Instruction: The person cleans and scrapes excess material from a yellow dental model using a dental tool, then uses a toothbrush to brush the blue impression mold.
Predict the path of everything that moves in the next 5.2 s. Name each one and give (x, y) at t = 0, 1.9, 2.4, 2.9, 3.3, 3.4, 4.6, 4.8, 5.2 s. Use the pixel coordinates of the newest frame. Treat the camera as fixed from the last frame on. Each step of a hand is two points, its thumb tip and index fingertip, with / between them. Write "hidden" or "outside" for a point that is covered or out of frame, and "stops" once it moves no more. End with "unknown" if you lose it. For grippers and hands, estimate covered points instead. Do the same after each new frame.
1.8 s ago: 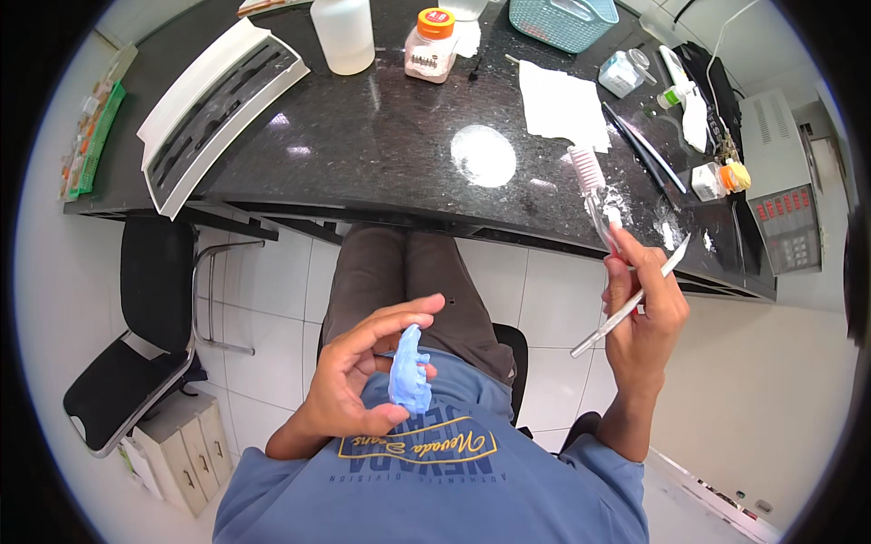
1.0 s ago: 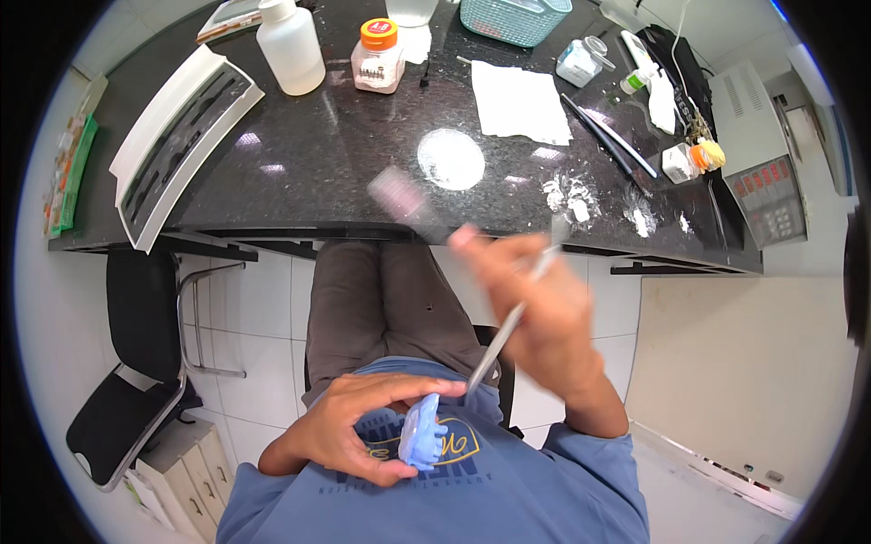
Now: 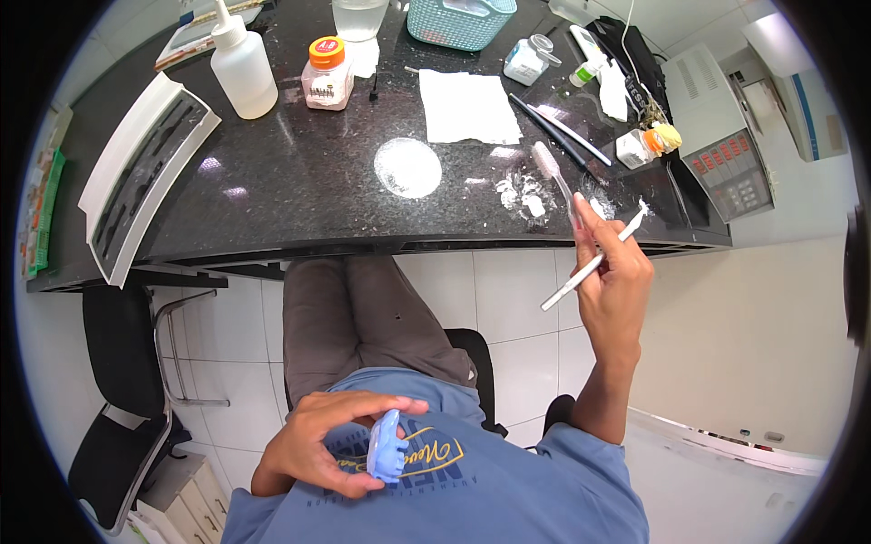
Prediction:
blue dental mold: (388, 447) (370, 375) (373, 368) (353, 354) (357, 366) (353, 364) (321, 244) (320, 241) (333, 251)
red-handled toothbrush: (577, 218) (601, 202) (614, 228) (576, 282) (373, 204) (370, 199) (384, 174) stops
silver scalpel tool: (595, 261) (621, 248) (638, 275) (620, 312) (400, 210) (395, 203) (448, 315) (451, 305) (443, 318)
left hand: (386, 488)/(407, 401) (373, 407)/(368, 318) (376, 399)/(370, 316) (363, 381)/(346, 302) (376, 414)/(334, 283) (372, 413)/(328, 281) (347, 286)/(282, 184) (355, 278)/(279, 183) (371, 291)/(293, 194)
right hand: (582, 234)/(578, 200) (614, 228)/(609, 194) (624, 258)/(620, 228) (587, 296)/(580, 269) (388, 206)/(376, 195) (382, 203)/(371, 193) (386, 304)/(389, 281) (392, 299)/(390, 268) (400, 306)/(403, 272)

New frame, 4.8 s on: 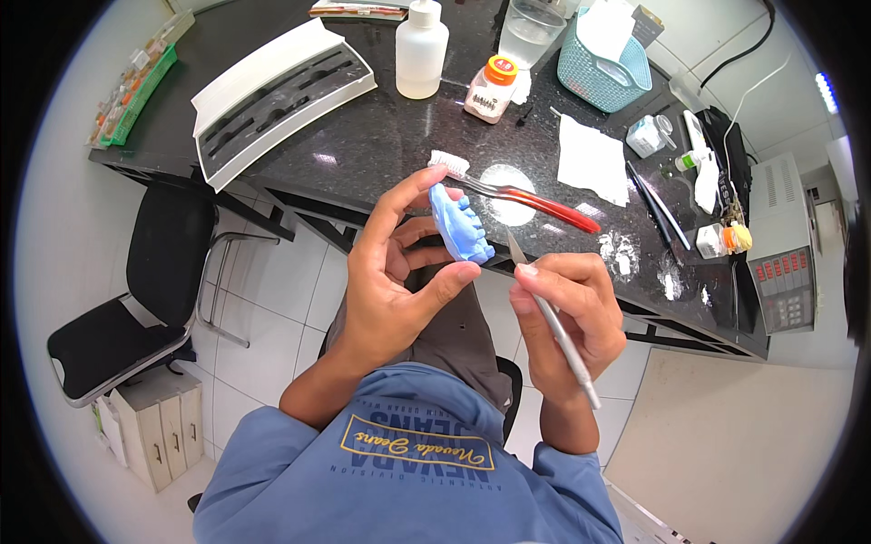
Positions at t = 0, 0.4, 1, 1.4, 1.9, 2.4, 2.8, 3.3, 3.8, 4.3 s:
blue dental mold: (460, 227) (468, 240) (463, 246) (461, 250) (370, 290) (352, 291) (353, 288) (367, 277) (377, 293) (334, 261)
red-handled toothbrush: (516, 193) (516, 193) (516, 193) (516, 193) (516, 193) (516, 193) (512, 192) (453, 273) (428, 316) (491, 173)
silver scalpel tool: (553, 318) (546, 326) (547, 332) (544, 338) (455, 357) (432, 348) (575, 256) (506, 325) (482, 341) (542, 207)
left hand: (485, 268)/(433, 163) (484, 286)/(448, 178) (475, 279)/(453, 204) (471, 282)/(457, 220) (387, 310)/(340, 254) (364, 310)/(319, 256) (328, 278)/(353, 261) (376, 308)/(322, 242) (382, 315)/(336, 246) (308, 270)/(312, 215)
right hand: (500, 299)/(518, 271) (510, 306)/(527, 278) (512, 308)/(516, 288) (514, 311)/(513, 295) (411, 327)/(416, 322) (380, 325)/(385, 312) (524, 218)/(535, 196) (462, 289)/(442, 256) (445, 333)/(424, 301) (520, 188)/(515, 169)

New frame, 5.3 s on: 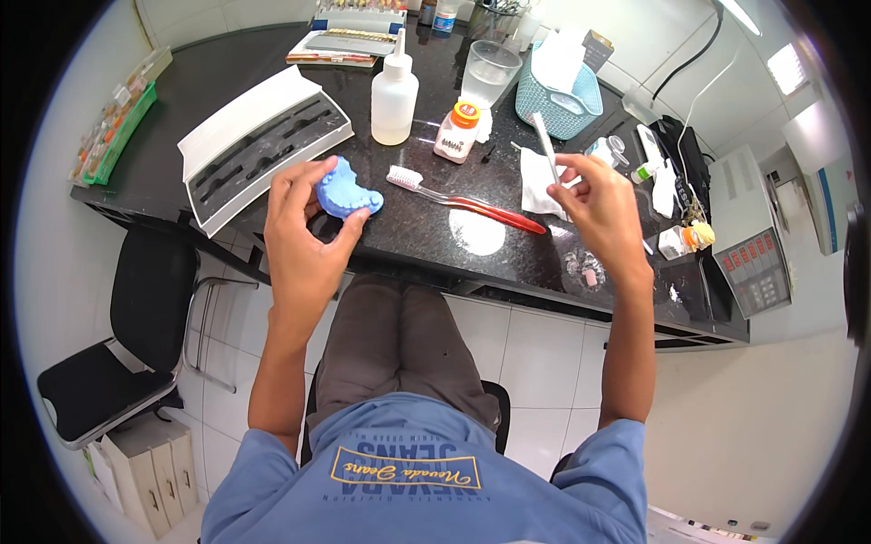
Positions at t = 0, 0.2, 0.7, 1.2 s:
blue dental mold: (346, 192) (358, 194) (324, 183) (324, 183)
silver scalpel tool: (553, 163) (535, 170) (534, 177) (534, 177)
left hand: (360, 209)/(338, 160) (368, 213)/(346, 168) (332, 308)/(310, 274) (354, 302)/(318, 270)
right hand: (551, 188)/(558, 163) (542, 193)/(545, 171) (493, 364)/(482, 345) (437, 391)/(446, 367)

